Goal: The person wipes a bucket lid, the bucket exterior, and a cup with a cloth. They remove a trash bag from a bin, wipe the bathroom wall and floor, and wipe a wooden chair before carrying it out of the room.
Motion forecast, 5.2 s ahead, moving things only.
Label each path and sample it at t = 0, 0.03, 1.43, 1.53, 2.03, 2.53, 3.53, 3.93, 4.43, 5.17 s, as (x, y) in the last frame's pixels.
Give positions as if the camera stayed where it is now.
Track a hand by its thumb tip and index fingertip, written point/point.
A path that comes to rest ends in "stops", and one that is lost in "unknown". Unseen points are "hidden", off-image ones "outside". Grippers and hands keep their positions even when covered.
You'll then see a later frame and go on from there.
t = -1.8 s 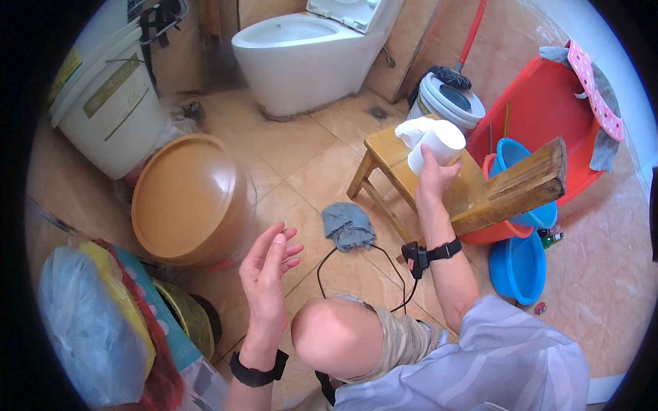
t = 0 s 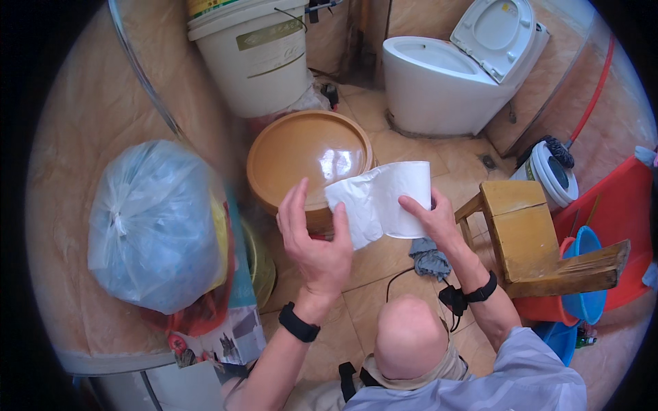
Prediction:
white toilet paper roll: (406, 198) (407, 199) (318, 151) (301, 120) (265, 119) stops
left hand: (342, 204)/(311, 180) (346, 206)/(316, 179) (356, 240)/(295, 190) (371, 274)/(309, 210) (345, 322)/(298, 273) (348, 325)/(302, 276) (352, 326)/(309, 278) (359, 340)/(322, 291) (346, 367)/(348, 352) (366, 395)/(358, 400)
right hand: (401, 200)/(408, 192) (403, 200)/(409, 194) (320, 168)/(324, 135) (298, 136)/(313, 107) (259, 130)/(283, 105) (265, 139)/(281, 107) (266, 146)/(279, 115) (295, 157)/(309, 126) (325, 225)/(321, 219) (440, 347)/(437, 344)

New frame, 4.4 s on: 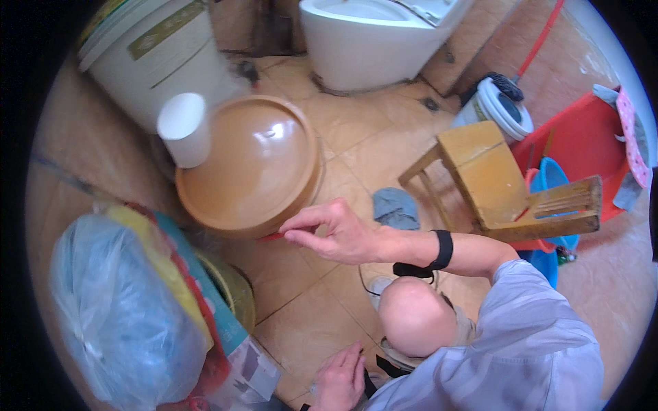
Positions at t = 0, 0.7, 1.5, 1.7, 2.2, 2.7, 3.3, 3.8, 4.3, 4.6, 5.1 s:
small wooden chair: (496, 190) (496, 190) (496, 190) (496, 190) (504, 198) (497, 208) (501, 235) (510, 241) (505, 232) (502, 227) (516, 242)
gray-blue cloth: (396, 209) (396, 209) (396, 209) (396, 209) (396, 209) (396, 209) (396, 209) (396, 209) (396, 209) (386, 203) (506, 199)
left hand: (362, 360)/(358, 345) (390, 377)/(383, 383) outside outside outside (559, 375)/(534, 387) (487, 300)/(464, 304) (434, 261)/(421, 259) (382, 239)/(375, 229) (376, 228)/(365, 227) (449, 250)/(438, 232)
right hand: (293, 230)/(286, 223) (453, 323)/(446, 317) (588, 321)/(579, 316) (581, 282)/(570, 288) (563, 212)/(548, 225) (552, 223)/(542, 228) (561, 277)/(553, 279) (574, 275)/(564, 281) (587, 274)/(576, 285) (590, 267)/(578, 280) (576, 281)/(571, 281)

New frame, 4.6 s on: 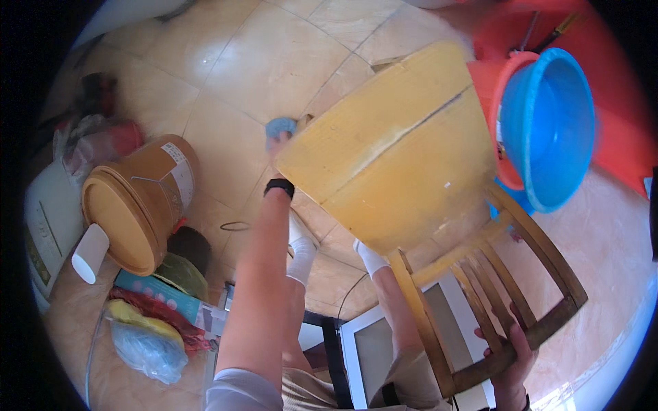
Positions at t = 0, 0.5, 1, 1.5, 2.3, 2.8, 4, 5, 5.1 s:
small wooden chair: (416, 185) (443, 204) (445, 210) (441, 206) (439, 204) (441, 202) (437, 201) (429, 171) (426, 187)
gray-blue cloth: (281, 129) (319, 275) (482, 204) (419, 243) (328, 241) (571, 157) (371, 274) outside outside
left hand: (296, 139)/(288, 138) (298, 249)/(282, 230) (418, 202)/(442, 178) (353, 232)/(359, 199) (304, 240)/(298, 210) (428, 140)/(424, 91) (339, 257)/(345, 231) (316, 401)/(302, 392) (322, 403)/(309, 394)
right hand: (519, 322)/(514, 302) (504, 307)/(507, 293) (501, 307)/(503, 297) (494, 302)/(494, 293) (492, 300)/(495, 292) (489, 298)/(491, 290) (496, 290)/(494, 283) (494, 238)/(490, 210) (495, 260)/(487, 234)

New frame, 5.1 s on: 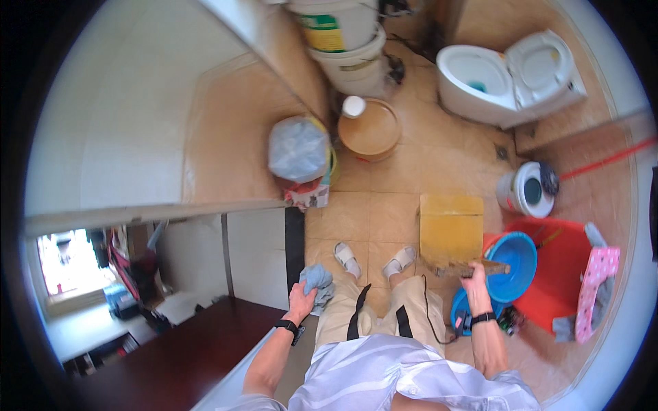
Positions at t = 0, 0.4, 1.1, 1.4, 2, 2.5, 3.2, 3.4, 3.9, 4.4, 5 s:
small wooden chair: (454, 238) (417, 244) (285, 278) (250, 293) (206, 276) (178, 273) (158, 279) (160, 278) (163, 272) (158, 281) (158, 281)
gray-blue cloth: (318, 284) (303, 302) (288, 324) (272, 330) (233, 325) (209, 315) (192, 314) (191, 308) (181, 290) (184, 300) (181, 312)
left hand: (315, 288)/(308, 278) (300, 303)/(295, 299) (284, 328)/(285, 325) (270, 335)/(272, 333) (231, 328)/(233, 327) (207, 318)/(212, 319) (191, 315)/(197, 318) (189, 311)/(196, 312) (180, 293)/(186, 292) (182, 304)/(189, 301) (174, 315)/(181, 312)
right hand: (470, 259)/(470, 254) (446, 267)/(447, 261) (317, 273)/(325, 276) (269, 281)/(275, 281) (216, 263)/(220, 260) (183, 258)/(186, 254) (152, 264)/(154, 263) (153, 264)/(155, 263) (151, 253)/(154, 255) (161, 280)/(164, 280) (183, 316)/(187, 314)

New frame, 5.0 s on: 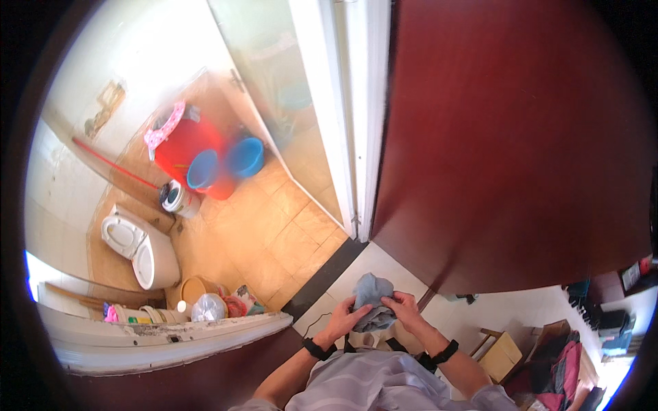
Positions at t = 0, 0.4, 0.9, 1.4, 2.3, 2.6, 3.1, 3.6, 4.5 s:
gray-blue cloth: (372, 301) (356, 290) (312, 271) (247, 250) (212, 213) (177, 198) (179, 201) (176, 173) (149, 217)
left hand: (370, 303)/(370, 301) (345, 301)/(344, 299) (299, 273)/(308, 282) (228, 254)/(238, 260) (186, 207)/(194, 207) (178, 193)/(183, 193) (176, 183)/(179, 186) (177, 165)/(178, 165) (161, 214)/(154, 218)
right hand: (383, 296)/(381, 296) (360, 265)/(357, 271) (305, 252)/(306, 257) (257, 253)/(257, 248) (233, 201)/(236, 204) (209, 197)/(214, 202) (186, 205)/(187, 209) (179, 176)/(181, 185) (147, 207)/(144, 209)

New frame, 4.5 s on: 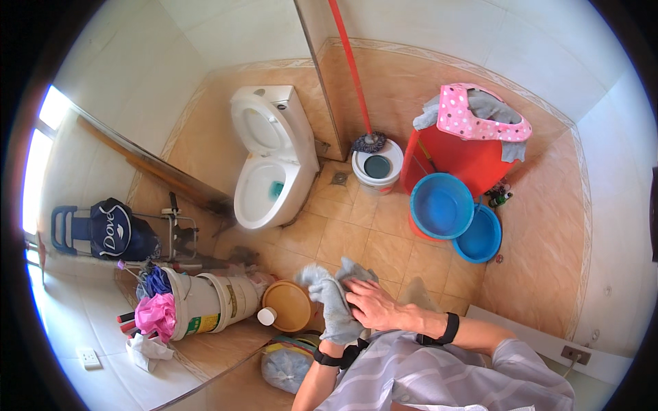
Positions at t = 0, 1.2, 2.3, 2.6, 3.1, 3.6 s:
gray-blue cloth: (337, 297) (306, 233) (254, 216) (251, 197) (234, 193) (206, 190)
left hand: (357, 300)/(342, 281) (291, 213)/(308, 208) (245, 206)/(246, 197) (260, 186)/(245, 187) (243, 177)/(236, 172) (207, 175)/(208, 172)
right hand: (353, 309)/(345, 292) (349, 224)/(345, 222) (288, 193)/(289, 194) (282, 168)/(282, 170) (278, 159)/(279, 161) (261, 169)/(263, 169)

